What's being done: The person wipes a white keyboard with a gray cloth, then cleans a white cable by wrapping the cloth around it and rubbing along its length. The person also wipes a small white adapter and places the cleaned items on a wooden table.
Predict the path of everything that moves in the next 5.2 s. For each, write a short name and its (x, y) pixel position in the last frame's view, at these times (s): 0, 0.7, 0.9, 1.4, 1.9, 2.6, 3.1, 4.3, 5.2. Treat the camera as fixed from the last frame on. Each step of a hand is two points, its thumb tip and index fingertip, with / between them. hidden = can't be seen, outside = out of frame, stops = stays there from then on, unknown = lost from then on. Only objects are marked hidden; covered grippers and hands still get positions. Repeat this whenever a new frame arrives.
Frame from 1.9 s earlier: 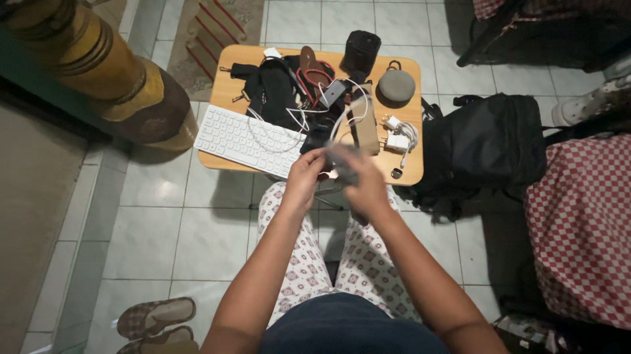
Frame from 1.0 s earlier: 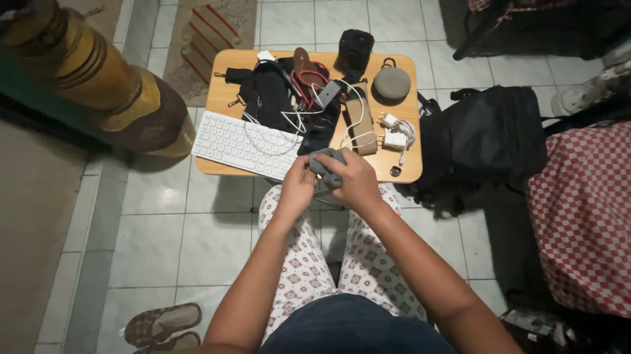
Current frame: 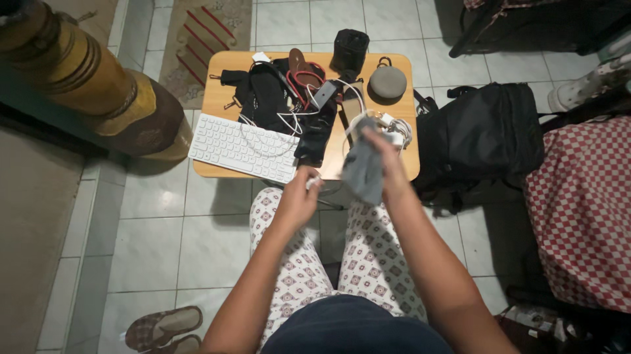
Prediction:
gray cloth: (363, 165) (346, 181) (342, 189) (337, 177) (321, 169) (352, 146) (326, 166) (335, 170) (335, 176)
white cable: (351, 126) (340, 132) (344, 143) (333, 132) (342, 131) (335, 155) (313, 150) (309, 157) (307, 139)
left hand: (321, 180)/(317, 174) (319, 165)/(320, 159) (322, 168)/(324, 162) (320, 163)/(320, 158) (320, 164)/(318, 160) (317, 180)/(318, 183) (314, 172)/(320, 169) (325, 172)/(324, 170) (303, 153)/(308, 161)
right hand: (363, 134)/(355, 139) (347, 154)/(334, 155) (332, 166)/(324, 171) (348, 143)/(335, 136) (331, 165)/(321, 157) (359, 124)/(352, 121) (334, 141)/(329, 141) (341, 141)/(335, 143) (350, 153)/(335, 152)

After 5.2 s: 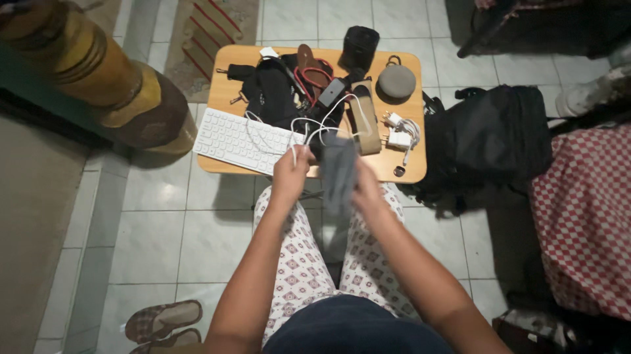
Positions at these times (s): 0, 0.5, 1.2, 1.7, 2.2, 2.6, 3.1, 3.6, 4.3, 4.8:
gray cloth: (338, 173) (348, 153) (341, 157) (334, 162) (326, 164) (342, 157) (337, 156) (337, 163) (320, 187) (322, 184)
white cable: (311, 136) (333, 167) (316, 159) (307, 162) (303, 163) (302, 149) (309, 161) (310, 156) (299, 172) (296, 175)
left hand: (306, 149)/(311, 158) (324, 190)/(316, 202) (322, 167)/(317, 168) (313, 170)/(309, 173) (310, 176)/(307, 179) (264, 150)/(272, 141) (325, 170)/(320, 164) (324, 169)/(321, 167) (307, 182)/(306, 174) (308, 187)/(300, 191)
right hand: (354, 150)/(339, 149) (363, 126)/(354, 125) (357, 133)/(351, 132) (348, 133)/(342, 131) (332, 140)/(326, 143) (350, 134)/(347, 133) (346, 131)/(340, 129) (340, 138)/(335, 136) (326, 157)/(315, 160) (326, 153)/(316, 152)

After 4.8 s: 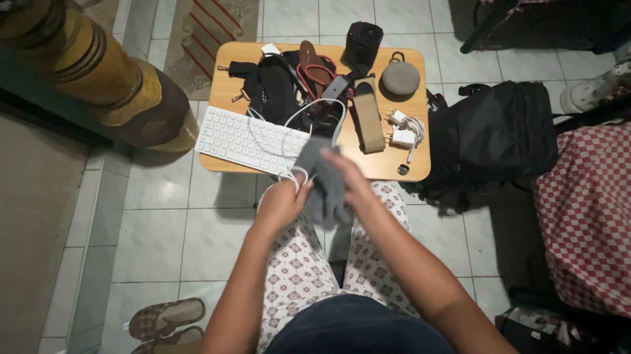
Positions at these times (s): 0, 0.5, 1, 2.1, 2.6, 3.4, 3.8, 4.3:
gray cloth: (323, 181) (338, 155) (360, 146) (355, 145) (341, 152) (336, 163) (352, 150) (369, 145)
white cable: (298, 172) (305, 138) (313, 148) (315, 143) (311, 141) (307, 164) (296, 174) (297, 164)
left hand: (309, 184)/(302, 189) (291, 150)/(294, 135) (291, 160)/(295, 169) (321, 152)/(322, 169) (329, 146)/(328, 121) (315, 172)/(310, 175) (303, 186)/(298, 192) (290, 179)/(292, 185)
right hand: (328, 150)/(317, 149) (348, 129)/(341, 130) (375, 120)/(372, 116) (371, 118)/(363, 115) (351, 127)/(345, 124) (346, 136)/(334, 136) (364, 123)/(348, 126) (388, 119)/(373, 118)

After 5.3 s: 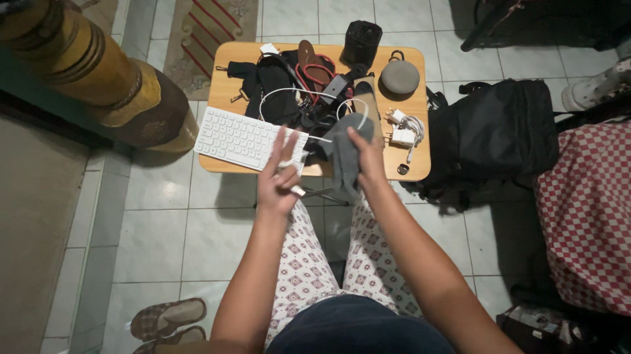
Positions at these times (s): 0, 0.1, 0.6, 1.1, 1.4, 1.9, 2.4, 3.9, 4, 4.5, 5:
gray cloth: (346, 152) (339, 157) (352, 142) (330, 159) (356, 138) (332, 161) (347, 142) (324, 166) (331, 152) (330, 178) (320, 170)
white cable: (296, 149) (299, 154) (316, 161) (317, 183) (310, 193) (318, 190) (314, 172) (306, 192) (306, 200) (293, 172) (310, 194)
left hand: (277, 151)/(286, 131) (303, 143)/(311, 128) (321, 168)/(324, 165) (324, 195)/(325, 191) (309, 204)/(309, 211) (327, 200)/(327, 198) (293, 171)/(307, 158) (313, 207)/(310, 208) (315, 208)/(311, 212) (295, 170)/(304, 182) (318, 203)/(315, 208)
right hand: (351, 131)/(351, 127) (339, 137)/(339, 132) (373, 116)/(359, 113) (338, 138)/(329, 139) (370, 117)/(358, 116) (336, 141)/(330, 144) (353, 124)/(344, 125) (320, 139)/(312, 142) (338, 123)/(325, 126) (341, 149)/(321, 154) (317, 149)/(311, 153)

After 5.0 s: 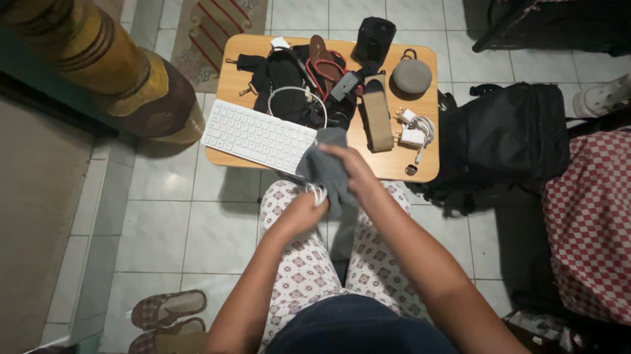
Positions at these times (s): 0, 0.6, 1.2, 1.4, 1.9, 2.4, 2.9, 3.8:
gray cloth: (327, 169) (336, 178) (331, 176) (339, 154) (333, 165) (338, 189) (304, 154) (284, 138)
white cable: (315, 193) (304, 171) (313, 187) (314, 204) (290, 160) (288, 148) (286, 161) (282, 167)
left hand: (324, 202)/(321, 207) (310, 178)/(315, 193) (324, 196)/(327, 204) (321, 215)/(318, 231) (286, 143)/(274, 126) (299, 146)/(306, 148) (294, 165)/(295, 161) (293, 177)/(293, 178)
right hand: (324, 147)/(318, 151) (327, 179)/(331, 169) (333, 155)/(323, 158) (341, 124)/(332, 126) (330, 149)/(324, 148) (325, 195)/(328, 177) (296, 143)/(297, 137) (281, 139)/(282, 125)

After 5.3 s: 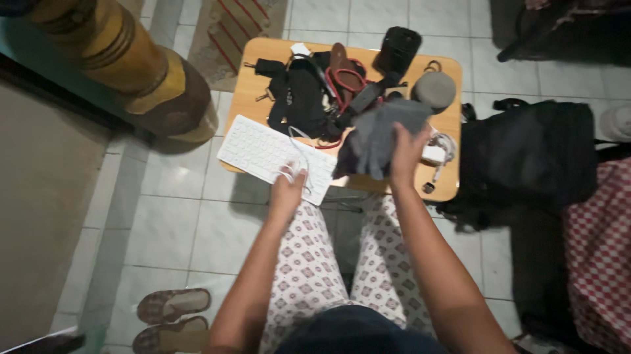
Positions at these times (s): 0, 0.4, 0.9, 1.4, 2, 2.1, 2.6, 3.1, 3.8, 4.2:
gray cloth: (380, 138) (399, 147) (411, 161) stops
white cable: (295, 167) (308, 163) (327, 152) (331, 155) (349, 174) (347, 182) (346, 172) (363, 174) (362, 183) (367, 174)
white keyboard: (277, 159) (285, 170) stops
left hand: (305, 167)/(297, 159) (292, 130)/(303, 128) (337, 145)/(349, 138) (356, 163)/(348, 140) (352, 196)/(350, 195) (338, 193)/(340, 190) (329, 169)/(336, 160) (362, 172)/(357, 170) (376, 168)/(370, 160) (361, 149)/(362, 168)
right hand: (398, 128)/(419, 121) (397, 139)/(430, 128) (344, 177)/(345, 177) (352, 182)/(353, 170) (420, 164)/(416, 159) (430, 161)/(426, 159) (426, 180)/(416, 181) (423, 168)/(416, 174) (389, 159)/(376, 172) (389, 163)/(380, 170)

